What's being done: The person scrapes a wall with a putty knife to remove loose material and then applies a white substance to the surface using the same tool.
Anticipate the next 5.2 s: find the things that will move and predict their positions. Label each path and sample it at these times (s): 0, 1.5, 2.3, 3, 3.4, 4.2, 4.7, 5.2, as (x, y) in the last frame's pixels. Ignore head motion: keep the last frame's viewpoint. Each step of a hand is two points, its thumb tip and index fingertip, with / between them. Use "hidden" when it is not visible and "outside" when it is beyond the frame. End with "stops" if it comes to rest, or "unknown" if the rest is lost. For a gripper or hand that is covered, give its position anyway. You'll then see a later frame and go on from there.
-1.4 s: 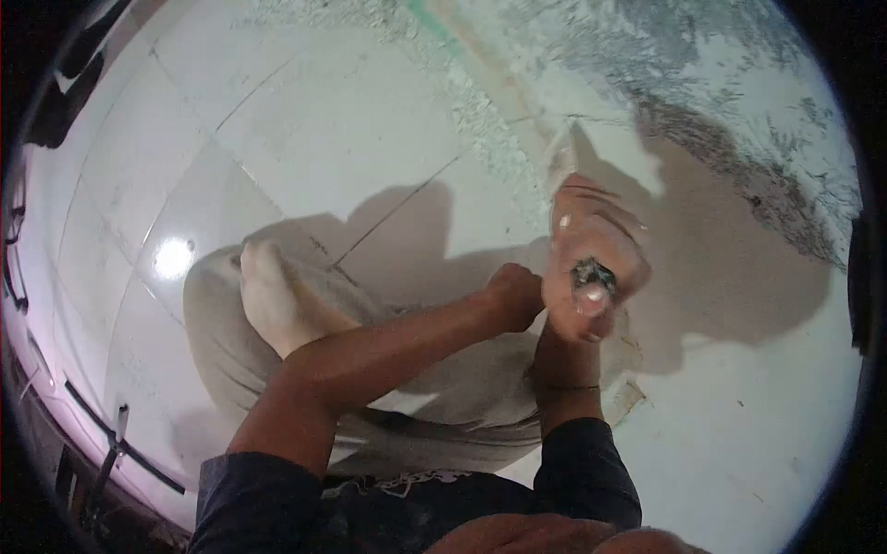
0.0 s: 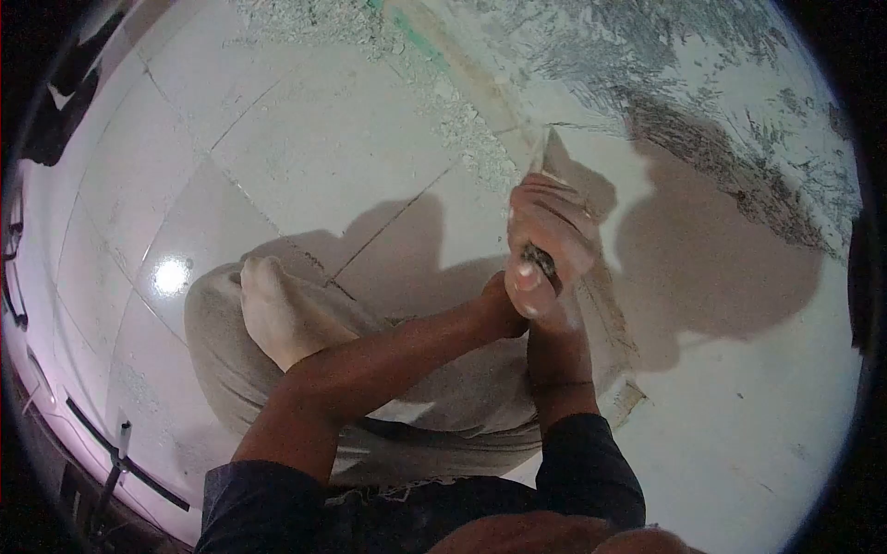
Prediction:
putty knife with dark handle: (546, 166) (605, 399) (589, 176) (597, 151) (641, 174) (648, 191) (656, 222) (610, 165)
left hand: (518, 315)/(523, 308) (511, 358)/(505, 334) (519, 348)/(521, 333) (522, 345)/(522, 334) (523, 339)/(526, 327) (519, 345)/(521, 327) stops
right hand: (507, 219)/(534, 214) (640, 446)/(626, 420) (598, 280)/(609, 280) (592, 240)/(604, 224) (587, 216)/(590, 201) (657, 363)/(659, 321) (636, 294)/(631, 261) (612, 221)/(618, 219)

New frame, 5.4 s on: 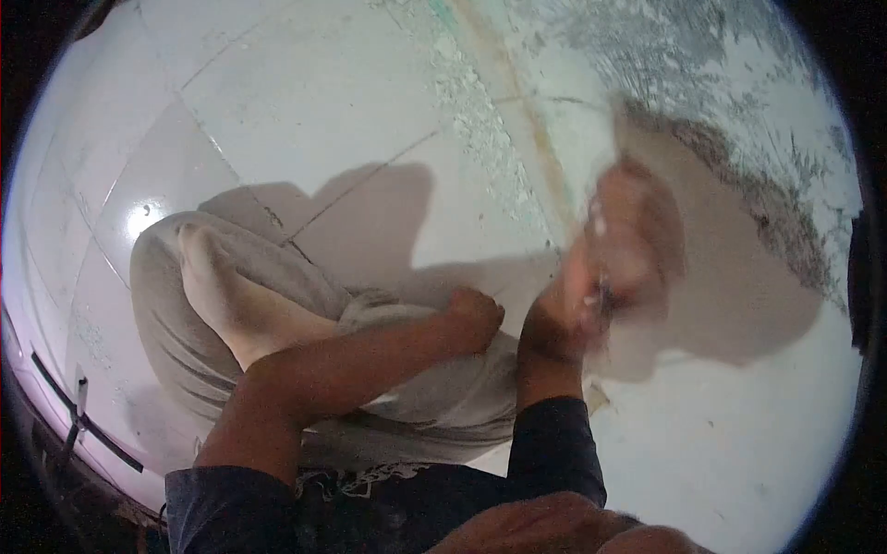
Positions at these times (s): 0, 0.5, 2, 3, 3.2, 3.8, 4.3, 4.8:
putty knife with dark handle: (618, 155) (602, 151) (583, 126) (473, 326) (475, 330) (476, 325) (518, 305) (561, 321)
left hand: (480, 339)/(484, 320) (477, 336)/(484, 319) (486, 331)/(490, 314) (448, 327)/(444, 302) (446, 321)/(440, 296) (445, 312)/(442, 288) (444, 308)/(439, 284) (450, 325)/(448, 308)
right hand: (595, 228)/(604, 222) (584, 237)/(593, 214) (511, 216)/(525, 196) (459, 324)/(476, 312) (460, 333)/(477, 318) (458, 332)/(479, 314) (504, 310)/(512, 293) (619, 317)/(570, 307)

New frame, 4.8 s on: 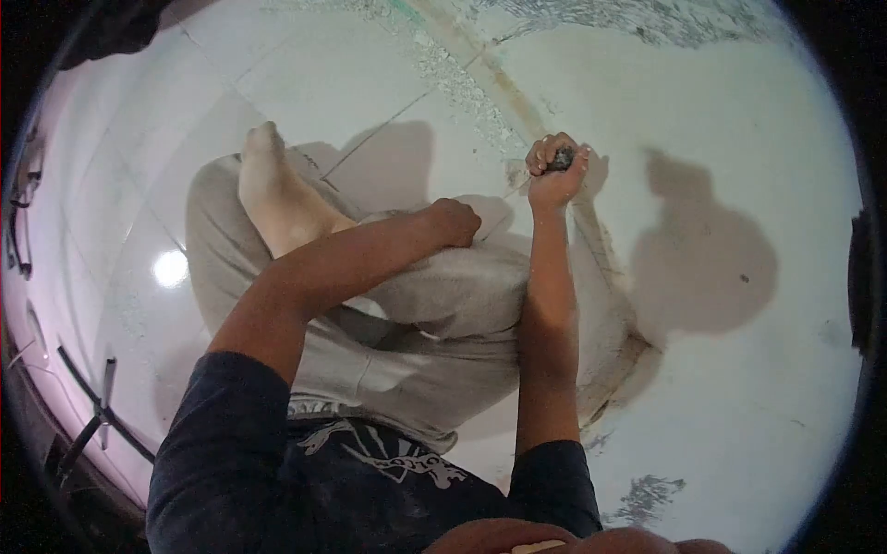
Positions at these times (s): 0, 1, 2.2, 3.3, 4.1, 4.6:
putty knife with dark handle: (546, 165) (412, 15) (441, 47) (492, 106) (502, 76) (498, 73)
left hand: (468, 239)/(465, 228) (488, 247)/(490, 241) (486, 234)/(488, 231) (508, 129)/(517, 137) (502, 94)/(508, 108) (489, 83)/(505, 97)
right hand: (587, 141)/(551, 157) (388, 30)/(425, 31) (423, 53)/(443, 64) (499, 156)/(502, 131) (476, 109)/(507, 76) (468, 110)/(498, 77)

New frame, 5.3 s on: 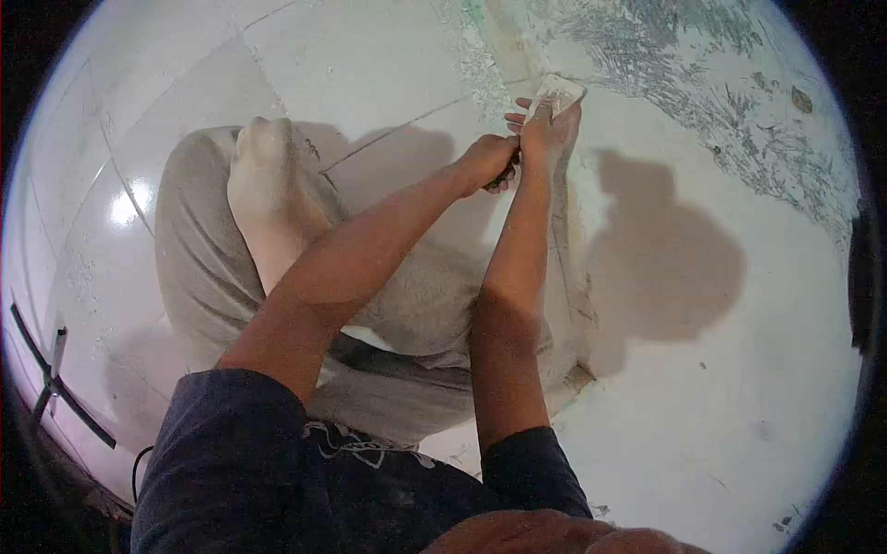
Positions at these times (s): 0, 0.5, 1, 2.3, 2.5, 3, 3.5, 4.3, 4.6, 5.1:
putty knife with dark handle: (543, 114) (543, 105) (541, 101) (545, 100) (541, 55) (561, 114) (564, 103) (566, 116) (561, 106) (519, 67)
left hand: (521, 138)/(520, 164) (518, 141)/(514, 158) (510, 137)/(506, 158) (514, 131)/(506, 156) (513, 104)/(512, 122) (526, 148)/(535, 170) (530, 142)/(531, 167) (536, 151)/(541, 175) (535, 144)/(537, 168) (509, 114)/(527, 129)
right hand: (541, 97)/(555, 92) (543, 98)/(564, 97) (532, 101)/(568, 95) (536, 92)/(567, 95) (535, 54)/(569, 52) (557, 111)/(585, 107) (559, 101)/(577, 103) (562, 112)/(587, 106) (558, 101)/(576, 98) (520, 72)/(543, 65)

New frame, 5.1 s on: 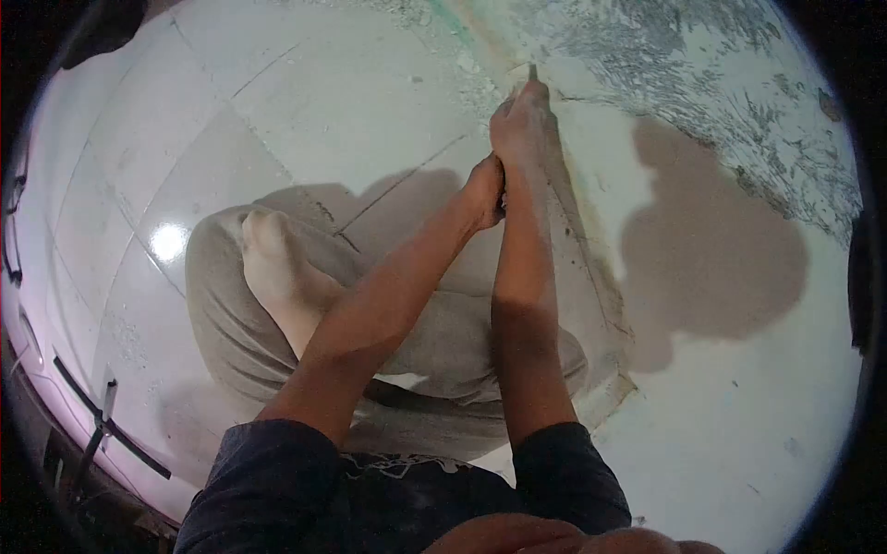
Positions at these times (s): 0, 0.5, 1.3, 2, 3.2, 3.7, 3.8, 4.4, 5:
putty knife with dark handle: (516, 94) (558, 140) (550, 129) (591, 133) (594, 146) (586, 123) (594, 141) (576, 115) (606, 137)
left hand: (513, 148)/(534, 162) (541, 189)/(545, 213) (531, 172)/(535, 196) (563, 188)/(563, 208) (561, 185)/(563, 214) (563, 174)/(559, 206) (561, 184)/(556, 214) (552, 163)/(557, 195) (592, 185)/(607, 219)
right hand: (517, 100)/(541, 86) (553, 140)/(575, 133) (544, 128)/(561, 123) (582, 126)/(610, 118) (587, 137)/(615, 131) (578, 124)/(601, 121) (582, 132)/(606, 131) (565, 114)/(590, 108) (604, 129)/(620, 125)

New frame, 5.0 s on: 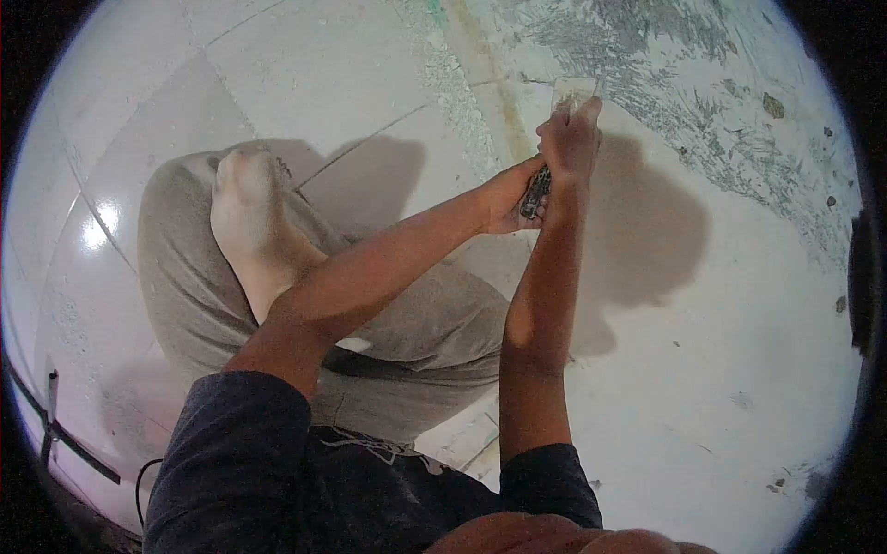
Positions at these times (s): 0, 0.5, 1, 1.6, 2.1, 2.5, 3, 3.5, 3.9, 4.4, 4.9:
putty knife with dark handle: (567, 114) (567, 97) (565, 85) (567, 82) (562, 151) (566, 113) (568, 99) (559, 82) (555, 81) (520, 105) (552, 103)
left hand: (551, 153)/(564, 182) (572, 138)/(569, 162) (585, 135)/(579, 156) (587, 132)/(586, 150) (541, 182)/(539, 209) (543, 163)/(540, 194) (556, 159)/(553, 193) (543, 136)/(540, 170) (542, 137)/(529, 175) (524, 155)/(535, 182) (537, 165)/(542, 189)
right hand: (566, 108)/(579, 106) (565, 93)/(583, 83) (566, 86)/(581, 72) (565, 80)/(581, 66) (551, 153)/(569, 146) (557, 108)/(581, 107) (565, 109)/(589, 99) (553, 89)/(574, 78) (548, 90)/(571, 79) (519, 105)/(537, 96) (545, 107)/(571, 93)

